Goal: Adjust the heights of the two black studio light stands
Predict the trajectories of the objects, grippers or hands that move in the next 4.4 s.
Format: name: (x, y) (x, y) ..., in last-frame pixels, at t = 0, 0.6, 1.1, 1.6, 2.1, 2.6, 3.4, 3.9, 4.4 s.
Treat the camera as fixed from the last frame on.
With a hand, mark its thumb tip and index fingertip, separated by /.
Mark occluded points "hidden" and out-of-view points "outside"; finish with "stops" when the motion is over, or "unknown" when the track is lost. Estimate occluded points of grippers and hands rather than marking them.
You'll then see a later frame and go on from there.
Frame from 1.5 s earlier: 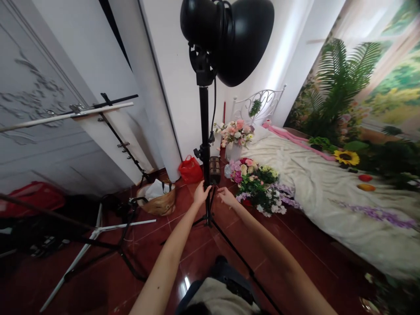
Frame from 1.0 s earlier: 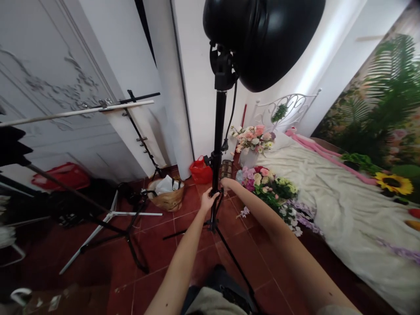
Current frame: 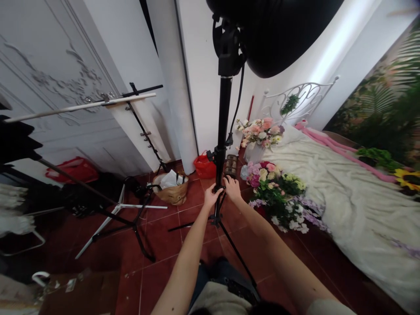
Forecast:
black light stand with dome reflector lamp: (220, 155) (220, 155) (219, 156) (217, 156) (215, 154) (216, 147) (215, 169) (214, 178) (214, 179)
right hand: (228, 186)/(225, 178) (228, 190)/(225, 186) (233, 208)/(232, 198) (213, 166)/(219, 157) (214, 163)/(220, 152) (214, 157)/(220, 146) (214, 175)/(219, 167) (216, 184)/(220, 177) (216, 190)/(221, 180)

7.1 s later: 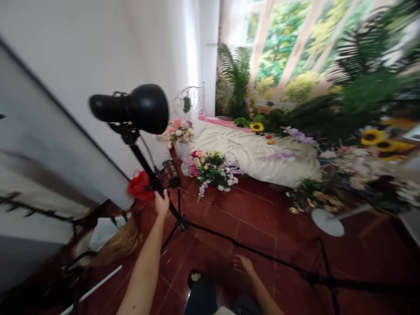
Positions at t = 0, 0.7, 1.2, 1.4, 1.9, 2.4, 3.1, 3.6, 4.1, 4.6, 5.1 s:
black light stand with dome reflector lamp: (155, 182) (207, 214) hidden hidden hidden hidden hidden hidden hidden hidden hidden
black light stand with red-labelled ZHEYU light: (387, 288) (387, 288) outside outside outside outside outside outside outside outside outside
right hand: (240, 255)/(238, 257) outside outside outside outside outside outside outside outside outside outside

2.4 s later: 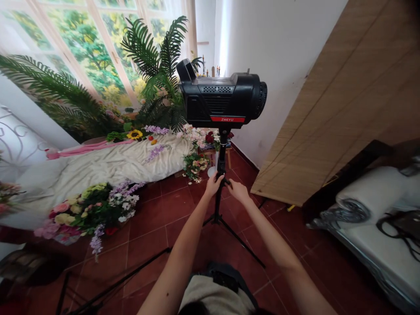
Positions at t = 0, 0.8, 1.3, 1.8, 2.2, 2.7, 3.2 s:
black light stand with red-labelled ZHEYU light: (221, 164) (222, 164) (221, 165) (221, 164) (221, 160) (223, 144) (223, 130)
right hand: (225, 185)/(228, 185) (228, 191)/(226, 189) (221, 175)/(226, 164) (214, 169)/(219, 167) (215, 165)/(219, 163) (214, 149)/(220, 148) (214, 136)/(220, 133)

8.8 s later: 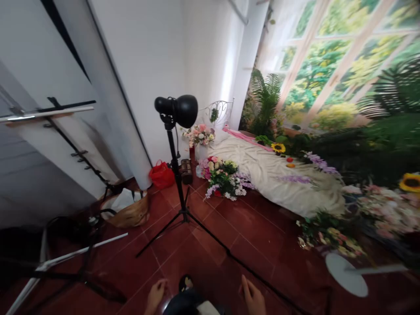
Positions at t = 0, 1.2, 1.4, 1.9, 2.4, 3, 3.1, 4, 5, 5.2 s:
black light stand with dome reflector lamp: (175, 165) (173, 164) (173, 163) (173, 163) (172, 164) (172, 163) (172, 162) (171, 159) (168, 136) (168, 136)
right hand: (242, 278)/(240, 294) (181, 169)/(181, 174) (180, 170)/(181, 174) (181, 173)/(180, 171) unknown

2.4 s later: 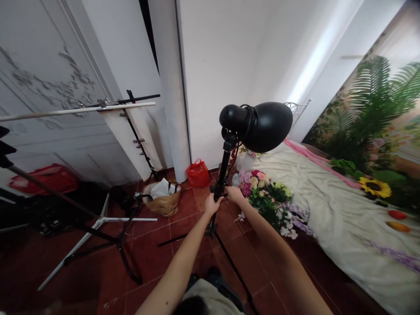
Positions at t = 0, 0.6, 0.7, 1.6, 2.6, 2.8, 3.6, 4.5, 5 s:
black light stand with dome reflector lamp: (219, 188) (219, 189) (220, 188) (220, 183) (225, 155) stops

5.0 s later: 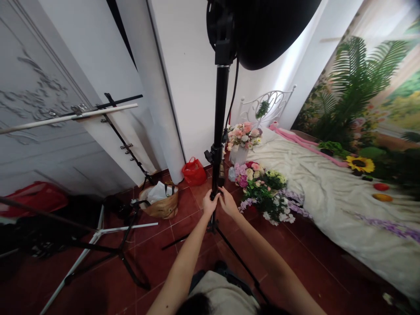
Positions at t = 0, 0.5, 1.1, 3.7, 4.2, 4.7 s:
black light stand with dome reflector lamp: (217, 154) (216, 154) (216, 154) (217, 153) (221, 170) (264, 253)
left hand: (219, 193)/(217, 190) (219, 194)/(217, 191) (219, 194)/(217, 190) (220, 194)/(215, 190) (221, 193)/(215, 189) outside
right hand: (221, 196)/(219, 188) (227, 194)/(227, 194) (223, 189)/(225, 186) (247, 288)/(249, 295) outside unknown

